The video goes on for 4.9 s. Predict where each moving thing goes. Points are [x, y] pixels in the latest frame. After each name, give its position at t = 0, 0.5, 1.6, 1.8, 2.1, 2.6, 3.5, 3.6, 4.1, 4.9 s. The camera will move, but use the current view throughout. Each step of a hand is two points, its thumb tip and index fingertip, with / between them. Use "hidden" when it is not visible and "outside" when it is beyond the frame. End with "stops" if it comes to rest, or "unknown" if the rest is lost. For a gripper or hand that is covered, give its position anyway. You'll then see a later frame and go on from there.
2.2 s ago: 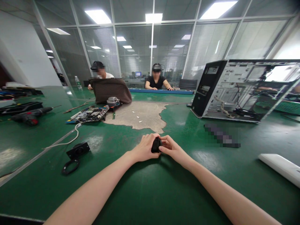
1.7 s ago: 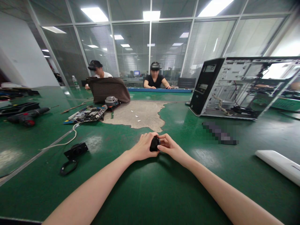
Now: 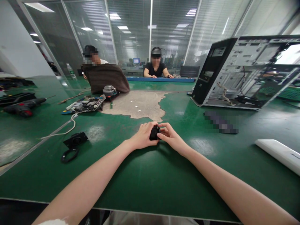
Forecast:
black ring nut: [158, 131] [158, 132] [158, 131] [158, 132] [166, 129] [157, 131] stops
right hand: [157, 134]/[158, 128] [158, 132]/[158, 128] [158, 136]/[159, 129] [159, 133]/[160, 130] [164, 128]/[166, 125] [156, 134]/[158, 131] [158, 130]/[158, 131] stops

